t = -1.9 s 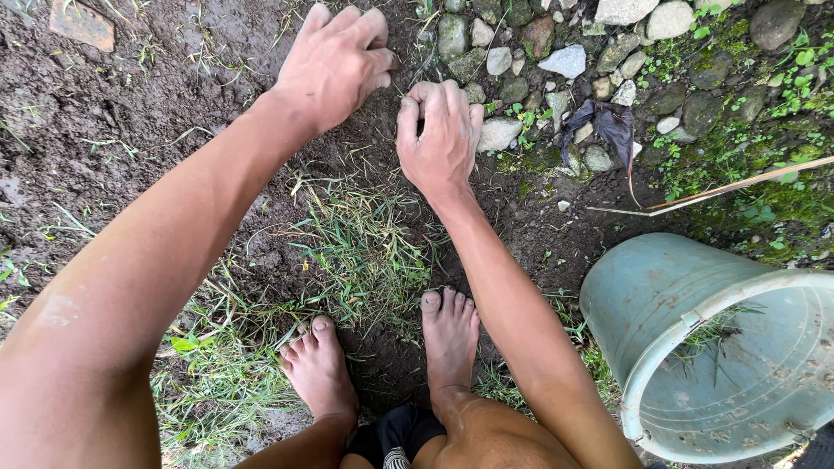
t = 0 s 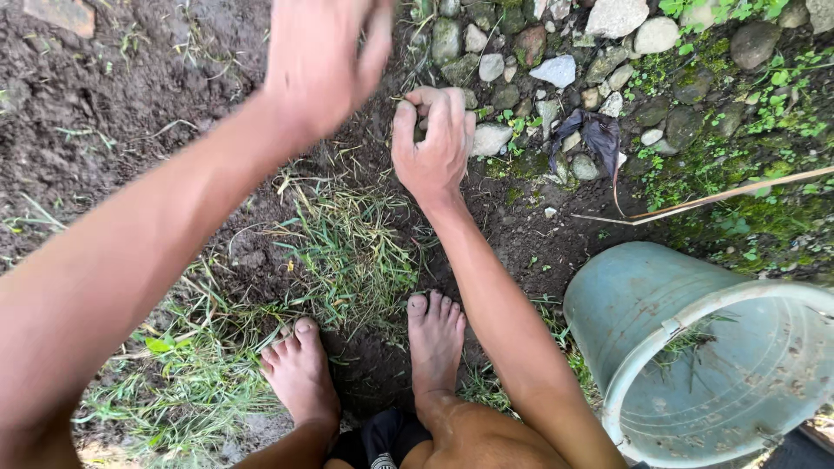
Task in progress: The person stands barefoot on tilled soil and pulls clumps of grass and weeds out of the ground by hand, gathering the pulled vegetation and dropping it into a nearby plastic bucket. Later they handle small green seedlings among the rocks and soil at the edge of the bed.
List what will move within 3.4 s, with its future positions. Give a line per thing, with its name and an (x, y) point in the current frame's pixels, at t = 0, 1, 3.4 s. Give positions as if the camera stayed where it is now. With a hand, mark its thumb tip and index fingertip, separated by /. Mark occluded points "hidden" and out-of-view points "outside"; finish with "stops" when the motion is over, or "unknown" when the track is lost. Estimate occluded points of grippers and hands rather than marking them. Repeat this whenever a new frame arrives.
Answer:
left hand: (374, 69)/(370, 53) (343, 323)/(336, 317) outside
right hand: (404, 103)/(412, 95) (363, 50)/(367, 36) (394, 134)/(406, 135)

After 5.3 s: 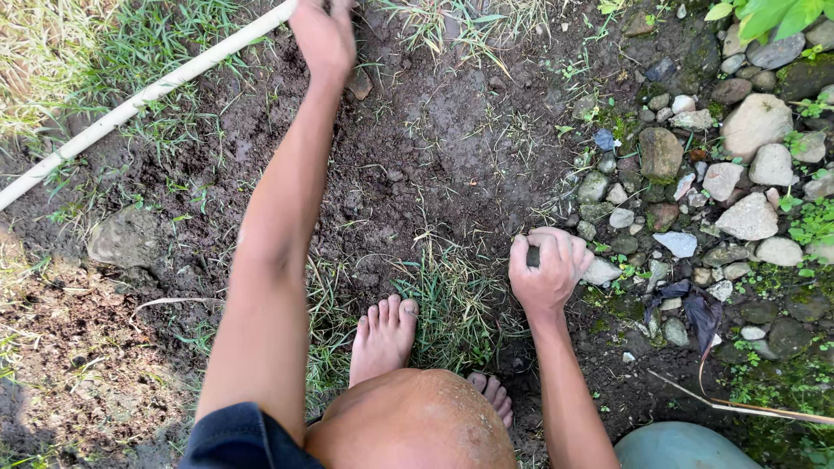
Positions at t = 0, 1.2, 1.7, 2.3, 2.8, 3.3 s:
left hand: outside (347, 2)/(334, 3) unknown

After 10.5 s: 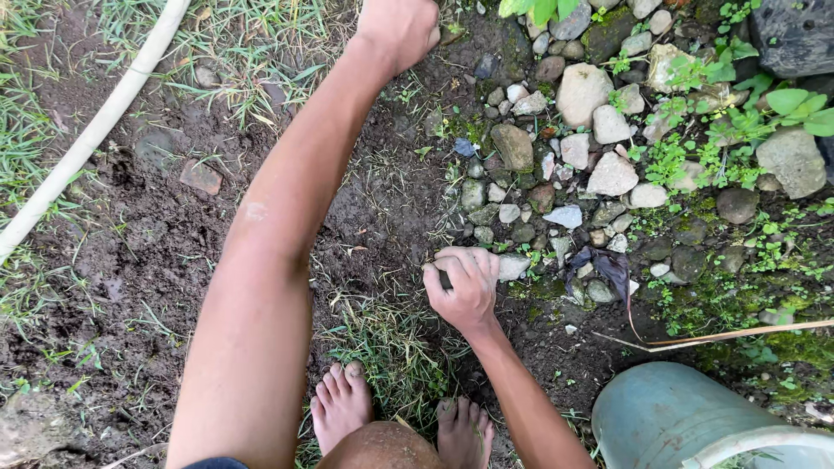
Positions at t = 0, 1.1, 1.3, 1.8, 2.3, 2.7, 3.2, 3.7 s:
right hand: (429, 263)/(437, 267) (523, 408)/(519, 404) (548, 455)/(540, 453) (533, 416)/(533, 402) (509, 335)/(502, 322) (498, 314)/(496, 294) (462, 354)/(457, 331) (465, 355)/(457, 326)

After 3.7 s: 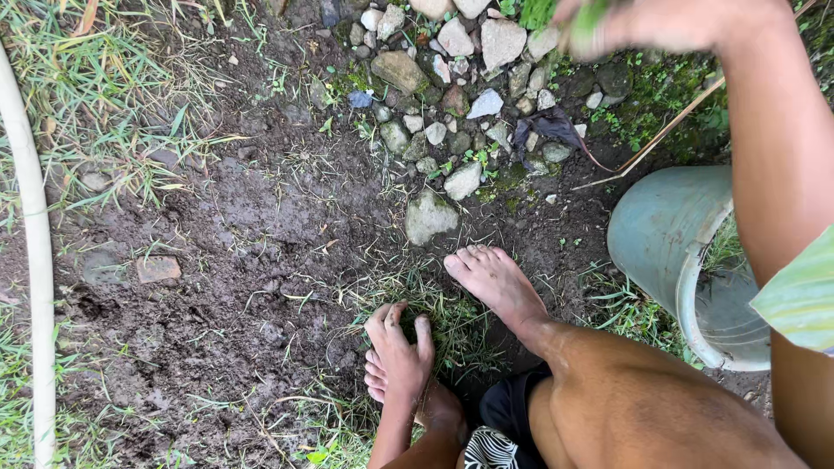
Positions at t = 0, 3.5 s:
left hand: (422, 319)/(400, 302) (401, 281)/(385, 274)

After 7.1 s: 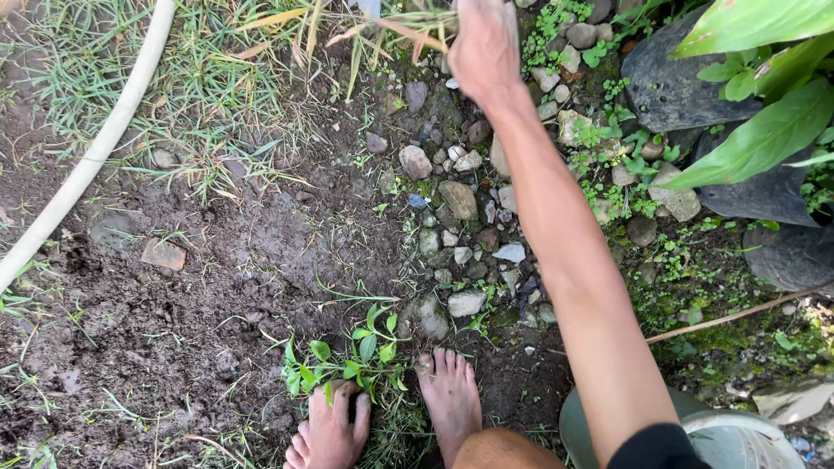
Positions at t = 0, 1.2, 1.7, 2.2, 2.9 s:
left hand: (365, 396)/(355, 385) (358, 398)/(344, 388) (356, 401)/(340, 382) (359, 395)/(349, 372) (356, 396)/(338, 380)
right hand: (460, 25)/(443, 10) outside unknown

